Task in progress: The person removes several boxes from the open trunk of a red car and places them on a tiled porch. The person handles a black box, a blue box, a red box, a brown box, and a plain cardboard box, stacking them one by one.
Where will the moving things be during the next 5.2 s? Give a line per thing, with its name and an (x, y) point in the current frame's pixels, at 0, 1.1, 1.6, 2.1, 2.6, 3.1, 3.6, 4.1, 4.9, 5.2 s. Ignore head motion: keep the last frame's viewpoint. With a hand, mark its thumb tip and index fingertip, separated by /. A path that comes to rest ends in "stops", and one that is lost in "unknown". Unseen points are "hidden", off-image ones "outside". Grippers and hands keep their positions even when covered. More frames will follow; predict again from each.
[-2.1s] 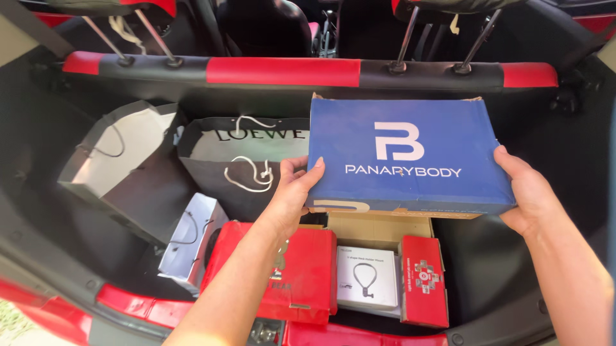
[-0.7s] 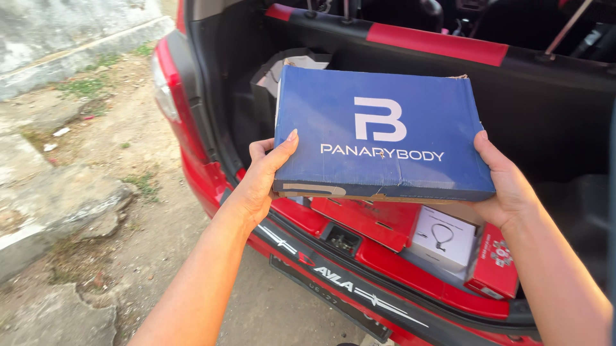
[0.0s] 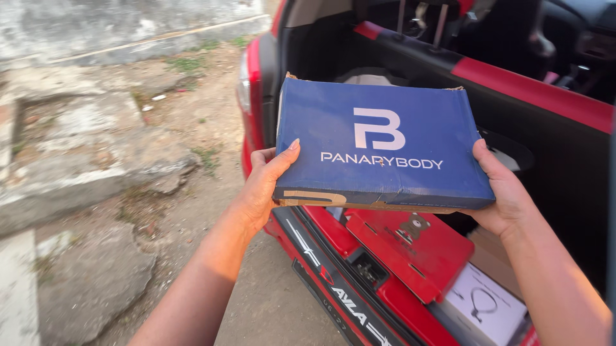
blue Panarybody shoebox: (381, 146) (170, 197) (76, 250) outside outside outside outside outside outside outside
left hand: (294, 142)/(284, 151) (49, 278)/(52, 288) outside outside outside outside outside outside outside outside
right hand: (482, 139)/(452, 147) (239, 136)/(223, 156) (149, 168)/(141, 188) (72, 192)/(65, 213) outside outside outside outside outside outside

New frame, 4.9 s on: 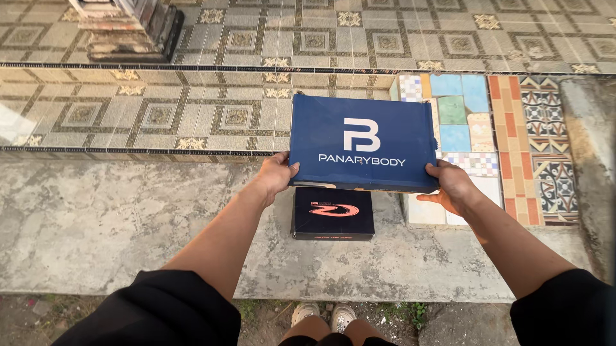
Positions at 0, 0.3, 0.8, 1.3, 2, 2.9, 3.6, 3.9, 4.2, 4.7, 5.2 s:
blue Panarybody shoebox: (363, 144) (349, 144) (338, 148) (340, 157) (337, 158) (354, 166) (354, 166) (354, 166) (354, 166) hidden hidden
left hand: (300, 163)/(296, 153) (288, 172)/(286, 157) (291, 167)/(289, 156) (298, 170)/(297, 161) (301, 152)/(290, 149) (329, 102)/(319, 97) (428, 79)/(422, 76) (472, 81)/(469, 79) (521, 105)/(522, 106) (596, 178)/(597, 182) outside
right hand: (429, 165)/(425, 164) (406, 163)/(405, 159) (382, 161)/(382, 161) (376, 170)/(376, 172) (377, 156)/(393, 159) (438, 110)/(434, 113) (562, 128)/(542, 131) (603, 167)/(586, 170) outside outside outside

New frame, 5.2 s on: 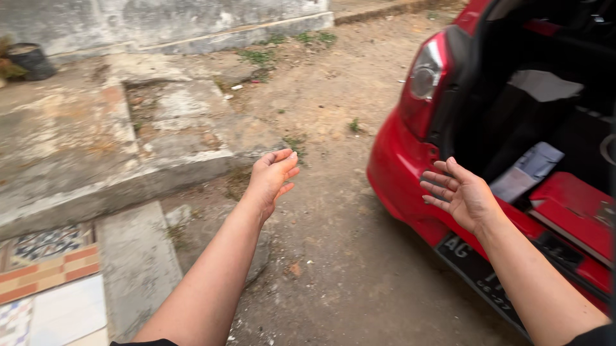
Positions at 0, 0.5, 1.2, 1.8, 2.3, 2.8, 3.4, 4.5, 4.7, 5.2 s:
red Bomb Bear shoebox: (582, 211) (582, 211) (582, 211) (582, 211) (582, 211) outside (607, 238) outside outside outside
left hand: (296, 155)/(291, 151) (438, 152)/(429, 149) (583, 158)/(570, 158) (615, 149)/(604, 153) (610, 158)/(596, 162) (596, 182)/(575, 186) (591, 199)/(566, 199) (612, 195)/(591, 203) outside/(589, 192) outside
right hand: (452, 158)/(435, 163) outside/(594, 202) outside outside outside outside outside outside outside outside

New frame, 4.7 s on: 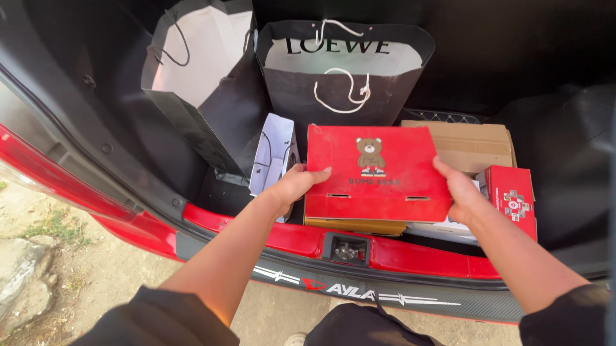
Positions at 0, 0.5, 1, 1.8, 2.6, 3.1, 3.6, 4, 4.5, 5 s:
red Bomb Bear shoebox: (373, 173) (392, 127) (388, 98) (325, 111) (181, 218) outside outside outside hidden hidden
left hand: (330, 170)/(316, 171) (313, 122)/(307, 122) (280, 98)/(272, 93) (190, 159)/(167, 128) outside outside unknown
right hand: (435, 157)/(422, 163) (488, 108)/(455, 118) (512, 81)/(470, 88) (440, 74)/(408, 80) (306, 146)/(280, 149) (118, 241)/(123, 235) outside outside outside unknown

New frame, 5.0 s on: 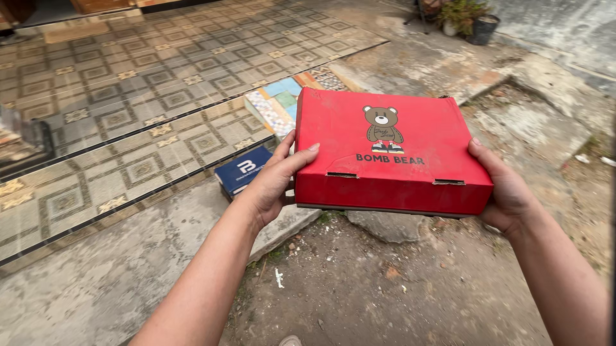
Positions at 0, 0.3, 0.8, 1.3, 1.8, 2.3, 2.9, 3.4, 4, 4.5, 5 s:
red Bomb Bear shoebox: (389, 150) (359, 133) (323, 104) (302, 103) (293, 111) (275, 123) (250, 125) (240, 118) (230, 153) (222, 167) (214, 174)
left hand: (315, 148)/(295, 131) (289, 137)/(272, 119) (256, 112)/(236, 99) (238, 117)/(212, 112) (233, 133)/(200, 125) (222, 152)/(188, 142) (198, 146)/(180, 146) (194, 137)/(176, 137) (196, 180)/(178, 178) (196, 195)/(179, 190) (190, 197)/(180, 194)
right hand: (474, 141)/(451, 146) (436, 120)/(416, 125) (391, 86)/(376, 93) (365, 79)/(351, 90) (351, 82)/(335, 95) (325, 99)/(315, 108) (299, 95)/(287, 107) (288, 95)/(277, 106) (272, 137)/(265, 138) (255, 146)/(254, 155) (242, 157)/(242, 166)

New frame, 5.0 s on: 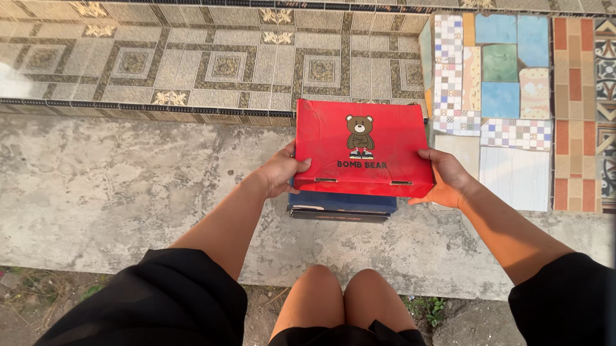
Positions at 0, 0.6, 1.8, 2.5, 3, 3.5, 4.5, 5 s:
red Bomb Bear shoebox: (362, 148) (357, 154) (361, 179) (361, 179) (361, 179) (361, 179) (361, 179) hidden
left hand: (312, 160)/(303, 138) (312, 159)/(304, 142) (312, 134)/(295, 119) (397, 103)/(376, 80) (529, 77)/(506, 56) outside/(613, 76) outside outside
right hand: (421, 149)/(406, 153) (401, 169)/(396, 157) (504, 133)/(489, 127) outside outside outside outside unknown

